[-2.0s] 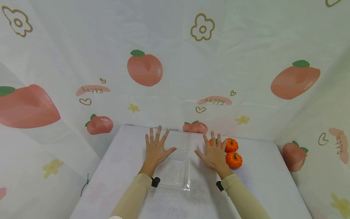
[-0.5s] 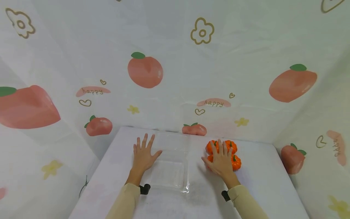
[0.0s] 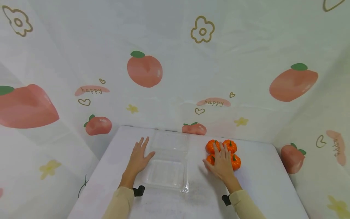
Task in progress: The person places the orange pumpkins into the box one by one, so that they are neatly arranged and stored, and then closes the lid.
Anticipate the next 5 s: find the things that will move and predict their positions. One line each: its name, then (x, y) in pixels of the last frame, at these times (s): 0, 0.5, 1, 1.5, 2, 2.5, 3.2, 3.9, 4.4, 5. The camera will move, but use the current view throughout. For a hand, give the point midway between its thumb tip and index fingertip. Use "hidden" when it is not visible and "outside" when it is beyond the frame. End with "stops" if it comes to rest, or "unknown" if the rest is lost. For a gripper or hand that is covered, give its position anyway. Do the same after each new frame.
small orange pumpkin: (212, 161) (212, 161) (212, 161) (213, 161) (212, 162) (212, 162) (211, 154) (201, 148) (193, 149) (186, 150)
left hand: (149, 145) (144, 150) (144, 156) (144, 159) stops
right hand: (208, 153) (209, 157) (212, 160) (215, 161) (215, 161) (214, 159) (214, 151) (200, 146) (193, 146) (186, 147)

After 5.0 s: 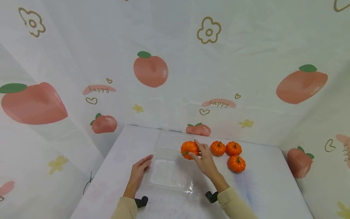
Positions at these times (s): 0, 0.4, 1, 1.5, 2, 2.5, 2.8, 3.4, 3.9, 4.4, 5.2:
small orange pumpkin: (190, 150) (183, 151) (175, 154) (171, 158) (167, 161) (163, 161) (163, 161) stops
right hand: (190, 147) (183, 149) (174, 153) (169, 157) (165, 160) (161, 161) (160, 161) (159, 161) (159, 163) (160, 163) (164, 155)

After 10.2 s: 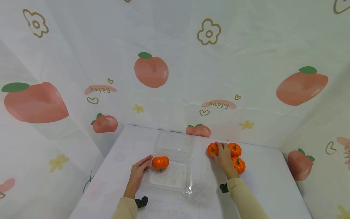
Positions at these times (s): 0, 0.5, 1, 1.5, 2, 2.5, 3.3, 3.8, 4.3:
small orange pumpkin: (214, 150) (211, 150) (207, 147) (201, 144) (195, 145) (189, 150) (184, 158) (183, 160) (183, 161)
right hand: (213, 150) (210, 150) (206, 146) (201, 144) (194, 146) (188, 151) (182, 159) (181, 161) (181, 163)

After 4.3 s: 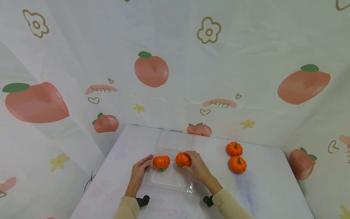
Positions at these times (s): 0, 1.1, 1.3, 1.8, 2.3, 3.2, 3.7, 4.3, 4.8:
small orange pumpkin: (184, 160) (177, 168) stops
right hand: (182, 162) (181, 165) (181, 165) (183, 161) (187, 156) (196, 153) (203, 152) (213, 151) (227, 153)

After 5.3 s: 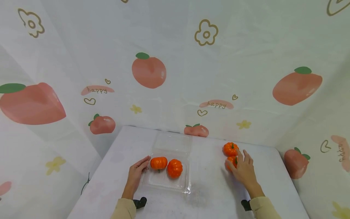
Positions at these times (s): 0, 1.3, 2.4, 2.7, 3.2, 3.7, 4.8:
small orange pumpkin: (232, 164) (231, 165) (225, 158) (221, 156) (215, 156) (208, 157) (190, 161)
right hand: (233, 157) (232, 166) (224, 158) (221, 156) (214, 157) (206, 158) (188, 162)

